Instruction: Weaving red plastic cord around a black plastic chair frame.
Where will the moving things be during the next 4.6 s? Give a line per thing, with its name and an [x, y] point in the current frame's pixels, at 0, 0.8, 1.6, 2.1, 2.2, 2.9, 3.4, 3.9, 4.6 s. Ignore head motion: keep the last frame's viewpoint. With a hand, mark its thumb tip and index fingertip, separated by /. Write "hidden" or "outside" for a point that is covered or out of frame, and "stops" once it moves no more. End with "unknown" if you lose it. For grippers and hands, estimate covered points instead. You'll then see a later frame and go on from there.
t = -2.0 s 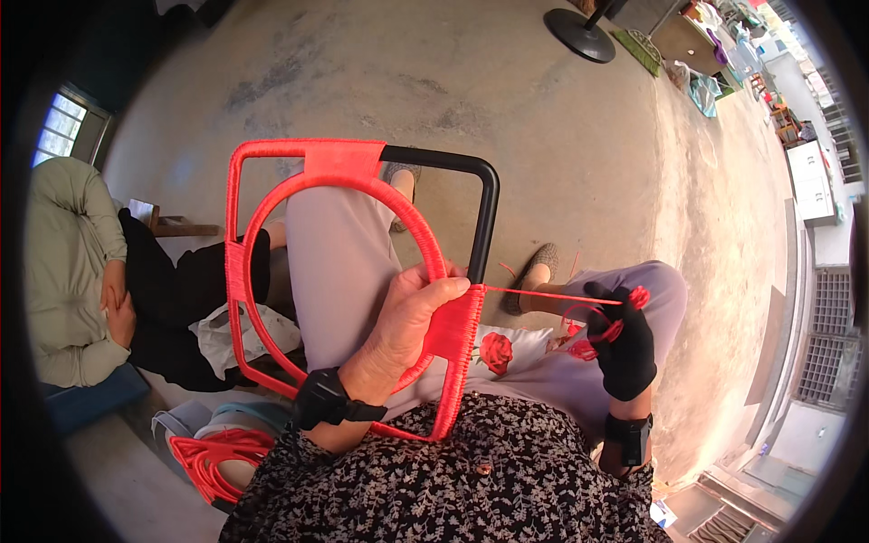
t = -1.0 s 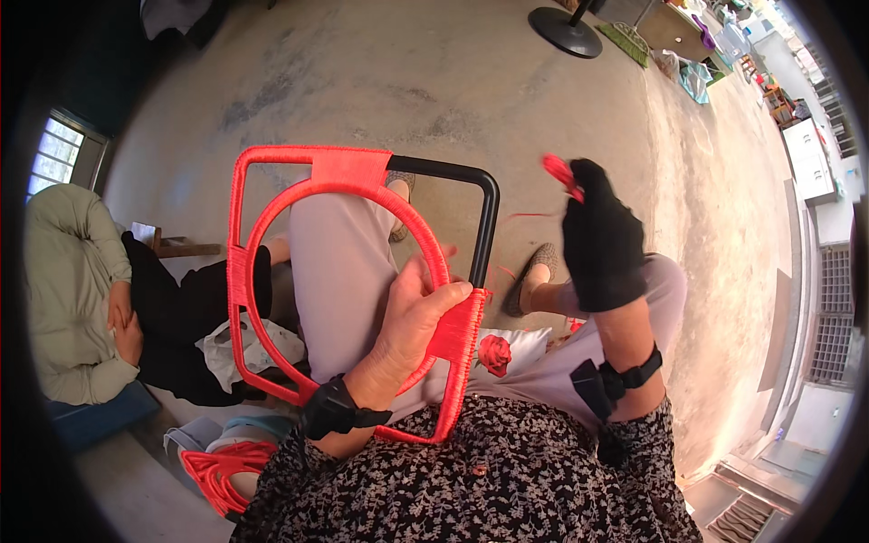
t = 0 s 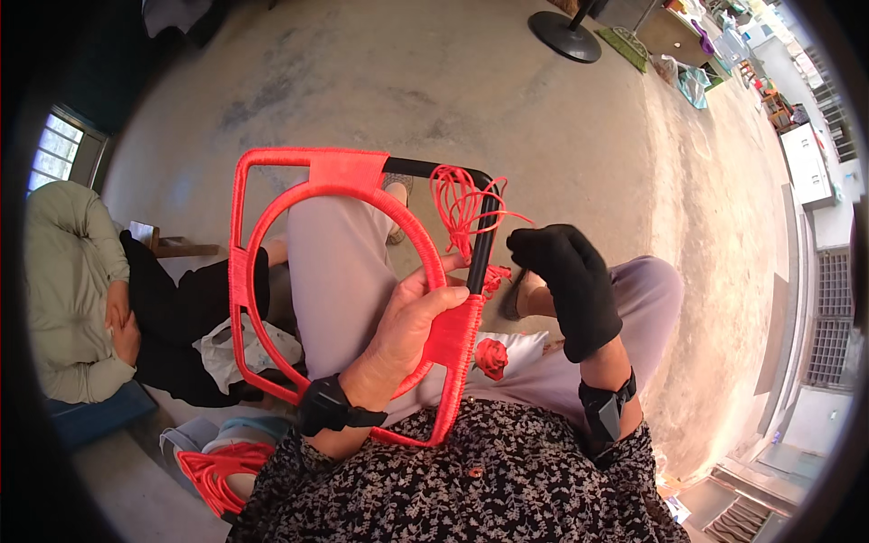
bundle of red plastic cord: [464, 214] [652, 358] [542, 275] [547, 292] [535, 278] [533, 283] [553, 278] [534, 276] [557, 241]
left hand: [461, 290]/[468, 259] [460, 286]/[474, 284] [464, 292]/[477, 287] [463, 287]/[473, 278] [465, 286]/[470, 272] [462, 288]/[468, 274] [459, 289]/[461, 281] [461, 289]/[465, 286] [461, 288]/[471, 287]
right hand: [536, 253]/[517, 246] [687, 329]/[662, 315] [506, 283]/[509, 278] [516, 290]/[517, 271] [504, 279]/[504, 260] [501, 279]/[497, 280] [522, 280]/[518, 279] [494, 292]/[497, 287] [544, 241]/[549, 231]

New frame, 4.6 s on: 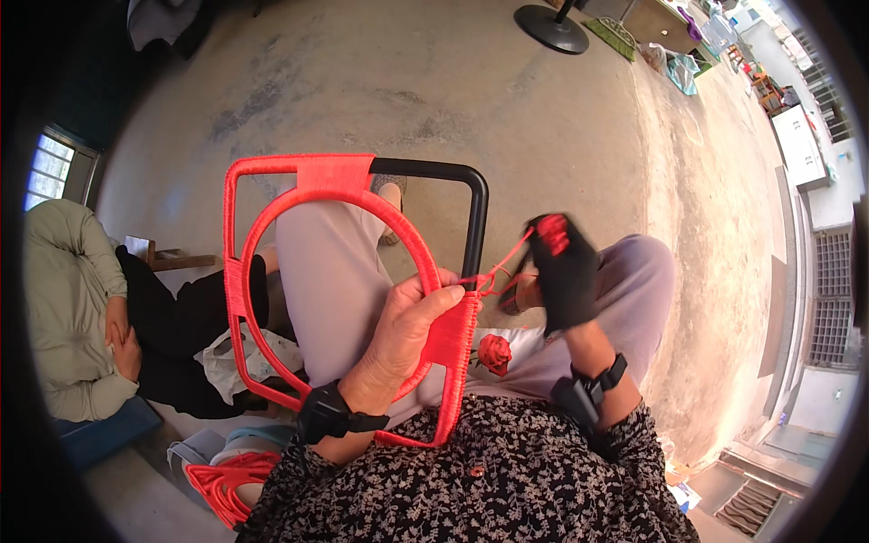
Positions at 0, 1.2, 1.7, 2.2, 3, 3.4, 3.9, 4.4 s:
bundle of red plastic cord: [551, 235] [551, 284] [533, 300] [540, 306] [514, 294] [522, 292] [518, 321] [559, 290]
left hand: [457, 287]/[467, 286] [455, 285]/[461, 283] [467, 294]/[466, 289] [471, 289]/[476, 291] [461, 287]/[464, 289] [470, 305]/[464, 294] [457, 288]/[466, 302] [463, 286]/[463, 297]
right hand: [538, 235]/[543, 225] [527, 289]/[511, 280] [497, 312]/[493, 304] [532, 292]/[513, 307] [482, 308]/[488, 292] [506, 287]/[502, 294] [532, 276]/[526, 307] [550, 266]/[539, 274]

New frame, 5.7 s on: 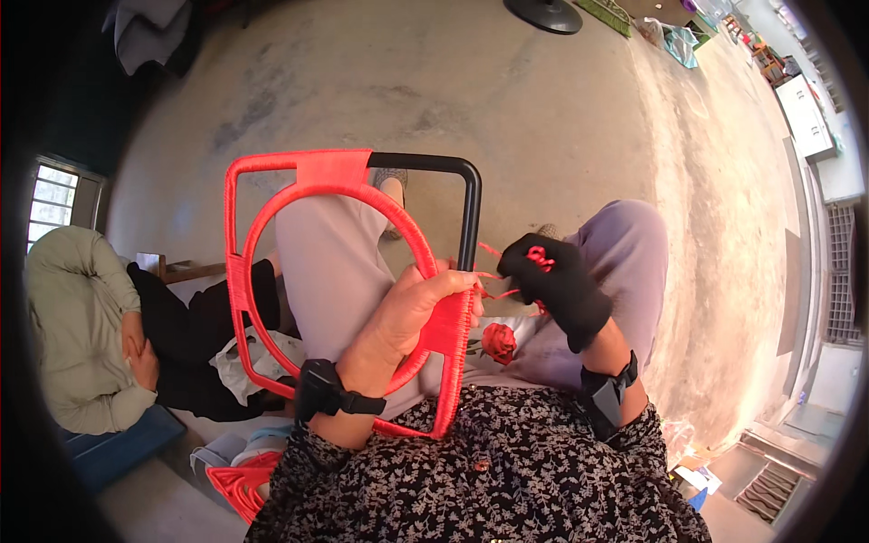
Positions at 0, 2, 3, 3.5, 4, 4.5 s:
black chair frame wrapped in red cord: [352, 284] [355, 286] [340, 289] [343, 282] [317, 301] [317, 309]
bundle of red plastic cord: [539, 263] [514, 282] [514, 337] [519, 291] [406, 343] [514, 416]
left hand: [468, 275]/[470, 285] [458, 282]/[460, 287] [431, 275]/[440, 276] [430, 277]/[440, 278] [281, 305]/[355, 251] [265, 311]/[356, 251]
right hand: [506, 265]/[500, 264] [487, 281]/[485, 285] [518, 329]/[510, 315] [495, 293]/[495, 280] [389, 367]/[369, 349] outside

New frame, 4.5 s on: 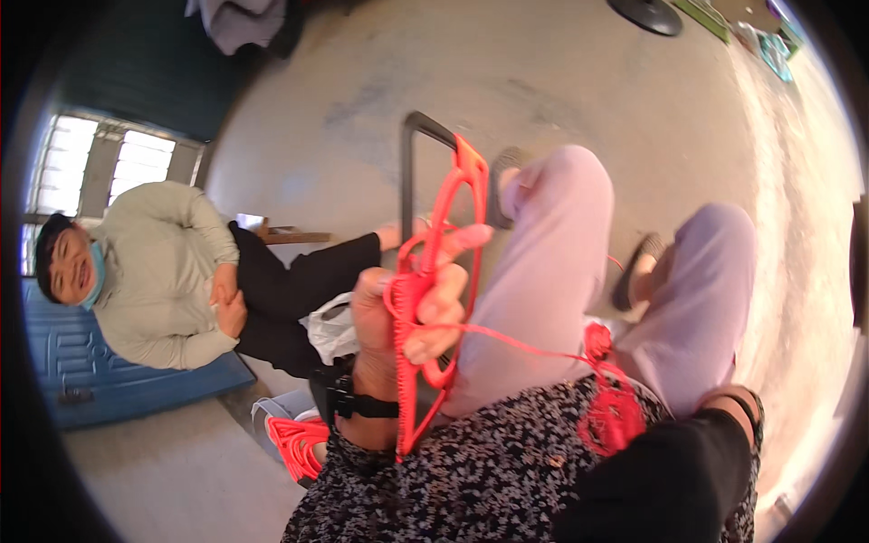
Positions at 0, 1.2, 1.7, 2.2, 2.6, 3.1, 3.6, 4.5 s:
black chair frame wrapped in red cord: [437, 278] [491, 254] [486, 253] stops
bundle of red plastic cord: [611, 414] [632, 276] [628, 269] [626, 284] [625, 284] [635, 289] [633, 286] [656, 293]
left hand: [383, 273]/[483, 228] [581, 268]/[585, 270] [586, 276]/[588, 273] [573, 269]/[580, 272] [566, 275]/[577, 270] [568, 276]/[579, 272] [583, 288]/[592, 278] [575, 273]/[582, 270]
right hand: [511, 542]/outside [608, 268]/[608, 266] [606, 261]/[601, 257] [603, 262]/[597, 269] [602, 268]/[599, 272] [601, 287]/[606, 283] [608, 281]/[620, 274] [632, 277]/[629, 272]

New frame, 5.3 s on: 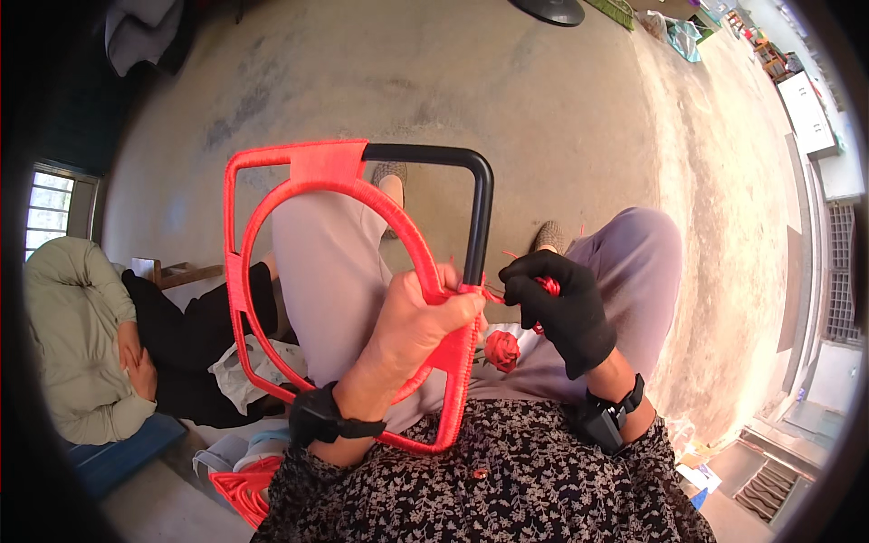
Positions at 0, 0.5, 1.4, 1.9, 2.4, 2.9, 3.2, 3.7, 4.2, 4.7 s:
bundle of red plastic cord: [546, 289] [522, 304] [525, 319] [524, 324] [529, 322] [590, 295] [549, 323] [521, 326] [513, 316] [510, 314]
left hand: [477, 299]/[471, 297] [485, 301]/[475, 296] [446, 285]/[465, 293] [455, 309]/[468, 302] [447, 311]/[469, 309] [452, 311]/[470, 303] [464, 307]/[478, 299] [469, 299]/[479, 293] [471, 296]/[480, 294] [465, 292]/[474, 288]
right hand: [511, 284]/[507, 274] [495, 306]/[493, 283] [524, 308]/[531, 305] [522, 309]/[533, 305] [540, 289]/[542, 303] [551, 288]/[555, 270] [513, 316]/[512, 301] [516, 316]/[515, 300] [505, 307]/[505, 302] [489, 302]/[491, 286]

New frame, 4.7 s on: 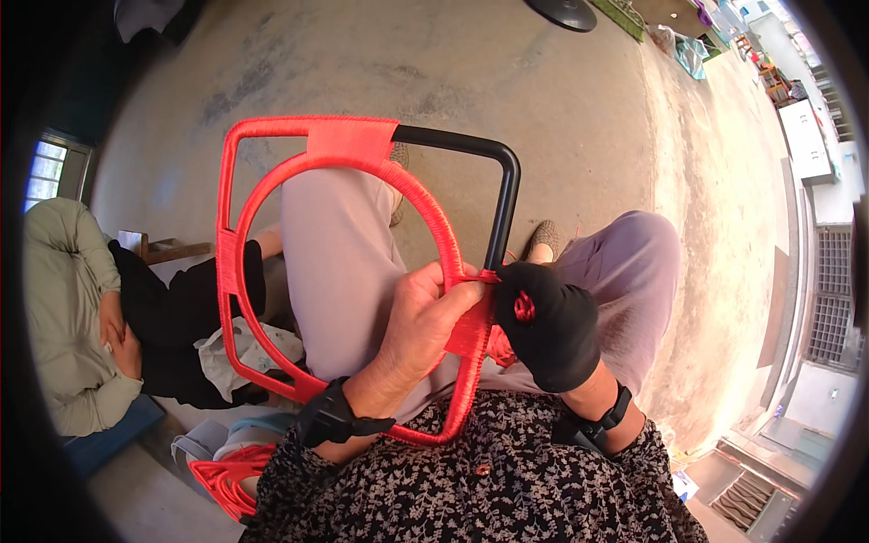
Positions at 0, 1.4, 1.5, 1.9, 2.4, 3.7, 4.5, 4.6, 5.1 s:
bundle of red plastic cord: [523, 307] [513, 304] [519, 301] [497, 308] [503, 297] [497, 307] [535, 305] [535, 304] [518, 307]
left hand: [477, 283]/[486, 280] [477, 279]/[481, 278] [476, 280]/[479, 279] [474, 278]/[479, 278] [472, 278]/[478, 277] [463, 285]/[468, 281] [473, 288]/[484, 289] [472, 292]/[483, 291] [470, 294]/[479, 295]

